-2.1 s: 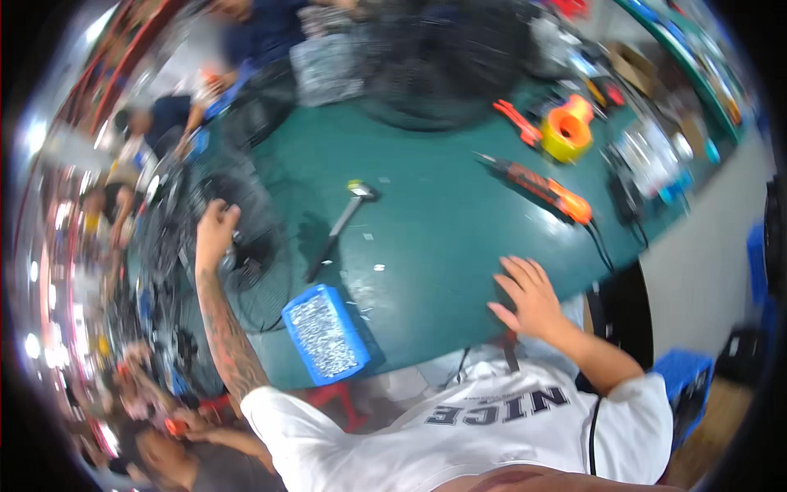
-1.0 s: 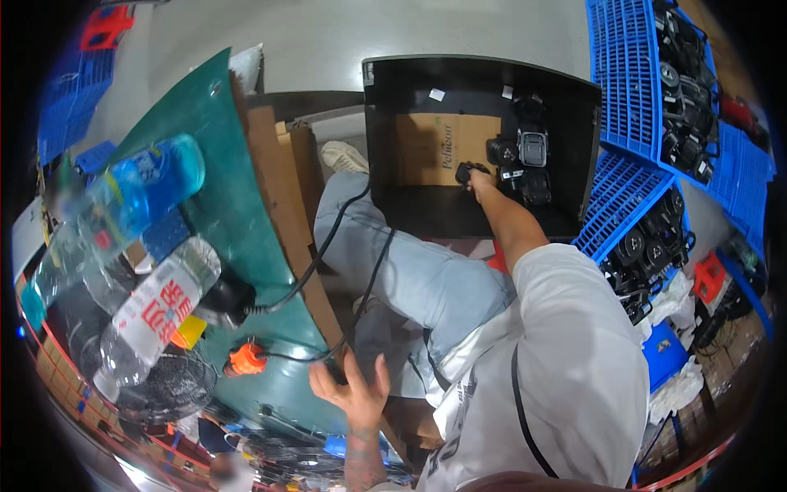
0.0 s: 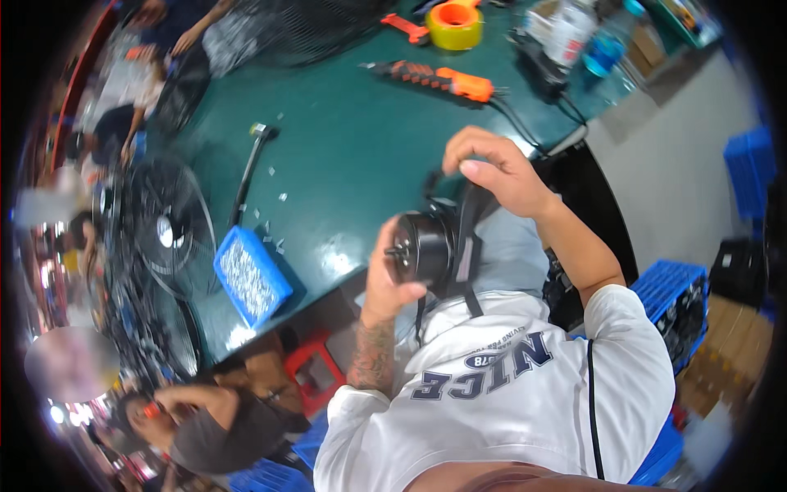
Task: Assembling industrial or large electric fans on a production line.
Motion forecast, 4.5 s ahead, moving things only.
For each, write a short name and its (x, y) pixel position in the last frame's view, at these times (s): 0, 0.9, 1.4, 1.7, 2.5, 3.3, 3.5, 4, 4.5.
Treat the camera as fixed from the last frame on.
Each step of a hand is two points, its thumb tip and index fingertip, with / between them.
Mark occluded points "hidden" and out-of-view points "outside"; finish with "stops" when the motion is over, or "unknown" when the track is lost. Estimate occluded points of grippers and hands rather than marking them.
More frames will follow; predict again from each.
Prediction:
black fan motor with handle: (430, 246) (376, 202) (376, 206) (387, 206) (379, 203) stops
round black wire fan grille: (314, 15) (314, 15) (314, 15) outside outside (384, 209) (388, 210) (390, 209) (405, 209)
left hand: (427, 285)/(407, 215) (420, 244)/(352, 209) (420, 247)/(351, 212) (430, 245)/(363, 210) (327, 229)/(311, 209) (269, 277)/(304, 249) (274, 280)/(307, 252) (267, 276)/(304, 250) (251, 302)/(238, 292)
right hand: (463, 172)/(462, 170) (402, 239)/(367, 169) (299, 64)/(290, 35) (279, 22)/(290, 4) outside (526, 120)/(468, 137) (524, 121)/(469, 140) (524, 100)/(469, 129) (499, 64)/(481, 84)

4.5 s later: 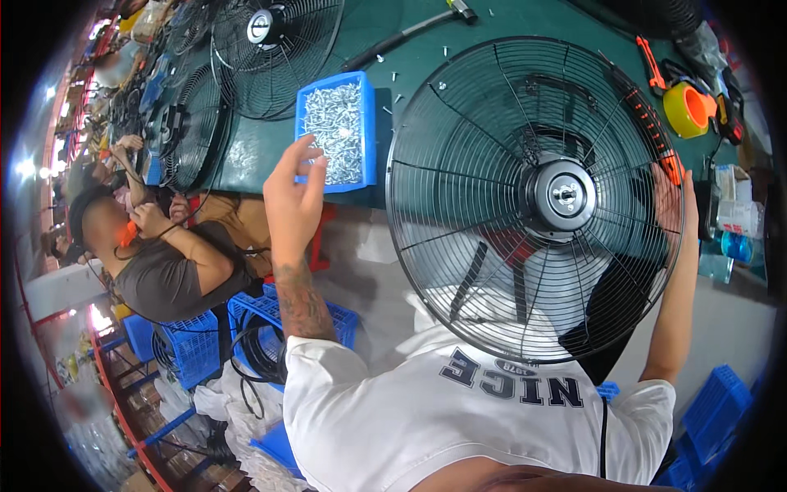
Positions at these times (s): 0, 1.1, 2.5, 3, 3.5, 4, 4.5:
orange and black electric screwdriver: (651, 129) (672, 159) (699, 193) (738, 183) hidden hidden hidden
small bunch of silver screws: hidden (315, 132) (306, 139) (321, 144) (329, 134) (567, 239) (562, 278)
left hand: (327, 161)/(316, 138) (307, 122)/(322, 115) (311, 122)/(325, 110) (318, 100)/(343, 125) (331, 91)/(353, 98) (573, 253)/(575, 248) (552, 289)/(545, 276)
right hand: (685, 170)/(659, 163) (703, 209)/(685, 190) (730, 234)/(717, 210) (755, 183)/(747, 164) unknown

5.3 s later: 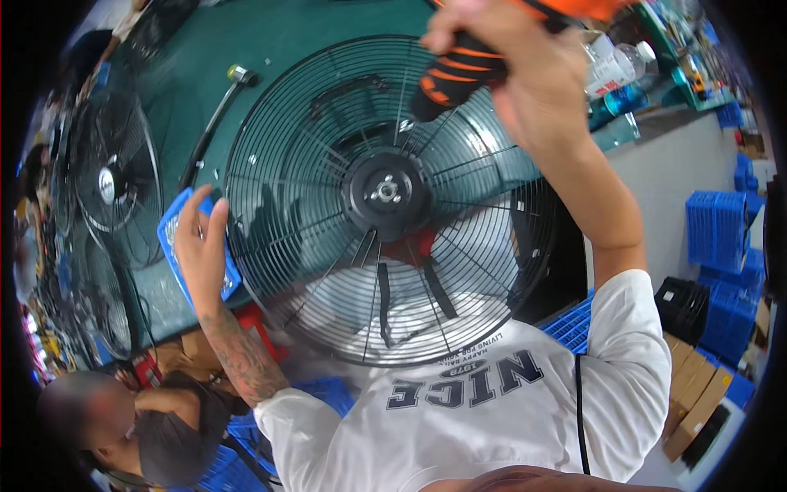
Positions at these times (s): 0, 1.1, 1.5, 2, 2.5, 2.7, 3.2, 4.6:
orange and black electric screwdriver: (498, 43) (464, 51) (442, 65) outside (557, 90) (534, 126) (555, 239) (325, 61)
small bunch of silver screws: hidden hidden hidden hidden (303, 257) (325, 256) (388, 253) hidden
left hand: (220, 202)/(209, 189) (233, 198)/(226, 183) (237, 196)/(232, 180) (208, 199)/(215, 179) (300, 224)/(332, 201) (362, 238)/(386, 233) (396, 267)/(388, 259) (234, 206)/(230, 197)
right hand: (459, 7)/outside (385, 112)/(379, 62) (403, 122)/(382, 67) outside (678, 40)/outside (656, 80)/outside (723, 243)/(650, 48) (282, 80)/(281, 45)

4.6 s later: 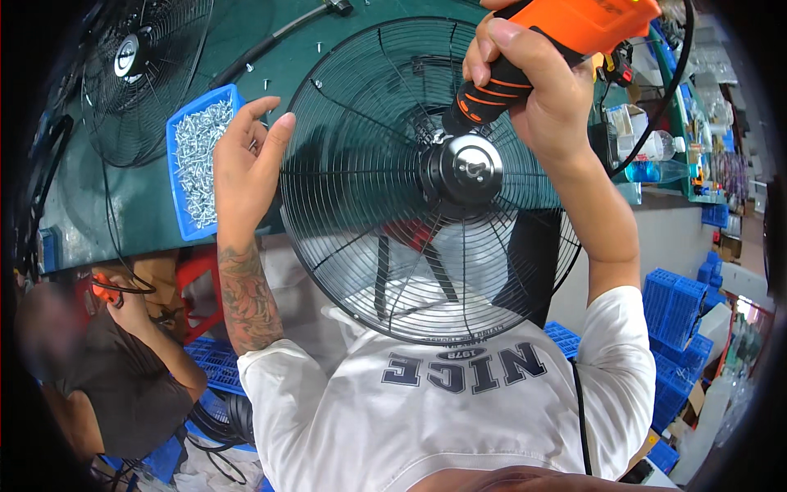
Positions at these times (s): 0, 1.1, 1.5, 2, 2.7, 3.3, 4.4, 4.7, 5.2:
orange and black electric screwdriver: (541, 43) (556, 68) (547, 68) (527, 45) (707, 207) (693, 248) (582, 151) (571, 171) (563, 188)
small bunch of silver screws: hidden hidden hidden hidden (468, 209) (471, 233) hidden hidden hidden
left hand: (291, 120)/(283, 110) (290, 124)/(289, 116) (290, 124)/(291, 118) (227, 127)/(243, 93) (456, 221)/(466, 201) (468, 242)/(487, 205) (212, 124)/(211, 94) (243, 108)/(242, 66) (301, 118)/(307, 67)
right hand: (501, 28)/(499, 0) (477, 80)/(470, 39) (467, 91)/(459, 53) (453, 71)/(444, 44) (737, 229)/(720, 141) (722, 290)/(724, 198) (498, 175)/(502, 116) (496, 204)/(497, 139) (486, 226)/(491, 162)

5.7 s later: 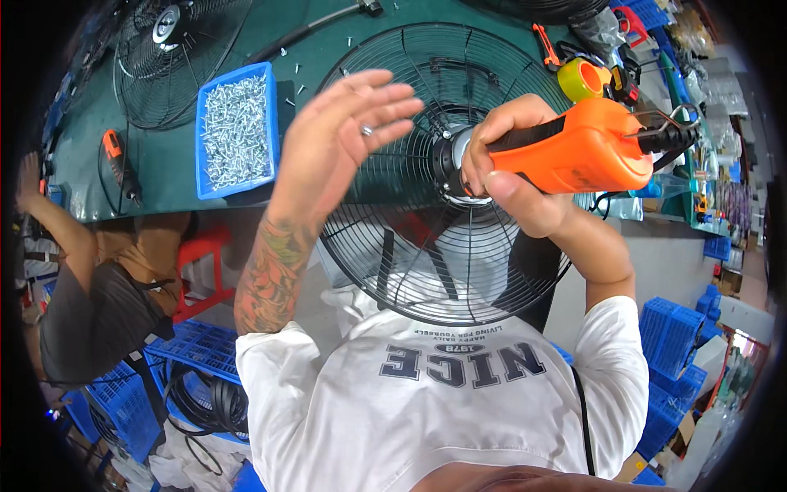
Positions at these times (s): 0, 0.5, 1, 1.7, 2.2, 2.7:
orange and black electric screwdriver: (559, 153) (650, 225) (648, 223) (640, 190) (623, 172) (619, 179)
small bunch of silver screws: (366, 130) (453, 198) (457, 205) (535, 185) (522, 171) (521, 173)
left hand: (362, 88)/(389, 76) (457, 138)/(493, 155) (464, 148)/(499, 167) (328, 92)/(333, 69) (308, 83)/(306, 68) (314, 94)/(324, 82)
right hand: (495, 171)/(497, 123) (678, 300)/(686, 191) (672, 276)/(661, 172) (639, 195)/(623, 140) (601, 188)/(587, 149) (573, 189)/(571, 155)

